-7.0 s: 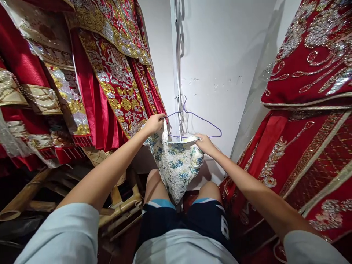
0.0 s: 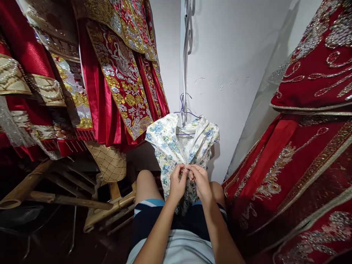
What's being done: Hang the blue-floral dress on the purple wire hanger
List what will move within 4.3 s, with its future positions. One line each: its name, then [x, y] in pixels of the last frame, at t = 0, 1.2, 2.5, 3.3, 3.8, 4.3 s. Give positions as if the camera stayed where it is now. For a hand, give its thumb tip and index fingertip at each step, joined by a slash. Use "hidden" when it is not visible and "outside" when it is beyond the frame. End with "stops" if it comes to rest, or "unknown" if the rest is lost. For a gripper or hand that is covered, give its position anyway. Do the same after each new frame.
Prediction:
blue-floral dress: [181, 158] [183, 157] [182, 155] [182, 155] [187, 157] [192, 159]
left hand: [187, 170]/[188, 171] [186, 170]/[187, 173] [186, 164]/[188, 166] [176, 107]/[179, 112] [158, 141]/[157, 142] [162, 156]/[161, 157]
right hand: [189, 166]/[189, 170] [186, 168]/[188, 170] [190, 118]/[189, 118] [186, 141]/[186, 139] [187, 154]/[188, 154] [192, 155]/[192, 156]

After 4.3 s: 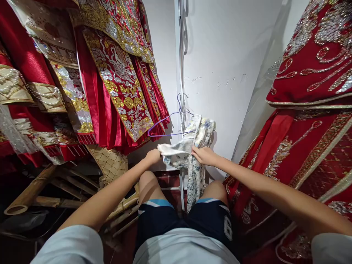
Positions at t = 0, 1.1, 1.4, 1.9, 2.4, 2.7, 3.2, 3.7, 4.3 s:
blue-floral dress: [193, 158] [183, 173] [185, 176] [177, 168] [173, 163] [176, 160] [177, 161] [177, 161] [176, 164]
left hand: [163, 157]/[162, 158] [191, 141]/[193, 133] [182, 156]/[185, 166] [154, 157]/[152, 160] [153, 144]/[154, 147] [151, 137]/[154, 138] [148, 135]/[150, 138] [147, 140]/[147, 139] [160, 119]/[161, 123]
right hand: [192, 155]/[192, 155] [186, 132]/[177, 147] [190, 153]/[187, 151] [194, 136]/[193, 139] [195, 136]/[191, 136] [202, 137]/[200, 138] [200, 136]/[199, 138] stops

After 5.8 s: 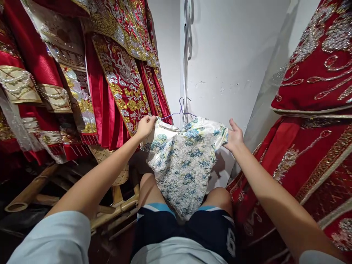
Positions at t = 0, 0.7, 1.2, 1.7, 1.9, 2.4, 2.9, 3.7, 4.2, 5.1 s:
blue-floral dress: [183, 161] [152, 183] [177, 152] [186, 157] [185, 158] [182, 156] [188, 154] [185, 159] [181, 159] [187, 161]
purple wire hanger: [182, 117] [144, 130] [189, 117] [185, 122] stops
left hand: [154, 116]/[153, 122] [147, 115]/[161, 127] [156, 125]/[170, 133] [181, 163]/[176, 154] [184, 169]/[180, 159] [180, 171]/[172, 162] [185, 177]/[187, 178] [182, 131]/[184, 127] [150, 127]/[151, 130] [161, 148]/[162, 143]
right hand: [230, 116]/[215, 120] [175, 158]/[172, 131] [201, 134]/[210, 120] [199, 139]/[201, 120] [192, 150]/[195, 143] [191, 165]/[192, 176] [186, 158]/[186, 163] [187, 126]/[188, 132] [186, 151]/[186, 157] [194, 163]/[194, 170]

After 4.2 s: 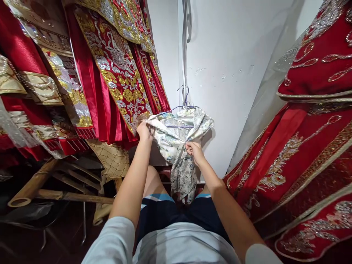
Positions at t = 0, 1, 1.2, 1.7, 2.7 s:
blue-floral dress: [181, 150] [188, 153] [191, 157] [192, 183] [177, 158]
left hand: [147, 120]/[150, 122] [161, 141]/[161, 135] [170, 140]/[170, 141] [202, 151]/[206, 151] [158, 141]/[153, 148]
right hand: [186, 142]/[187, 148] [194, 155]/[194, 162] [193, 160]/[196, 168] unknown

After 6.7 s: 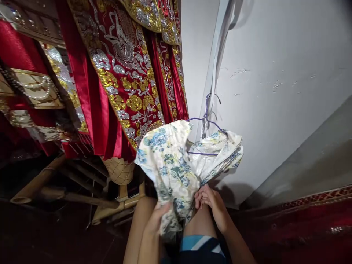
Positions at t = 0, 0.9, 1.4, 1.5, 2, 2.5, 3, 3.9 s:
blue-floral dress: [179, 170] [201, 180] [203, 179] [195, 181] [204, 182] [197, 175] [198, 183] [205, 178]
left hand: [176, 199]/[177, 191] [201, 210]/[204, 205] [197, 209]/[198, 201] [178, 200]/[172, 187] [199, 212]/[200, 210] [199, 211]/[201, 217] [203, 143]/[206, 135] unknown
right hand: [204, 184]/[196, 200] [212, 199]/[207, 205] unknown

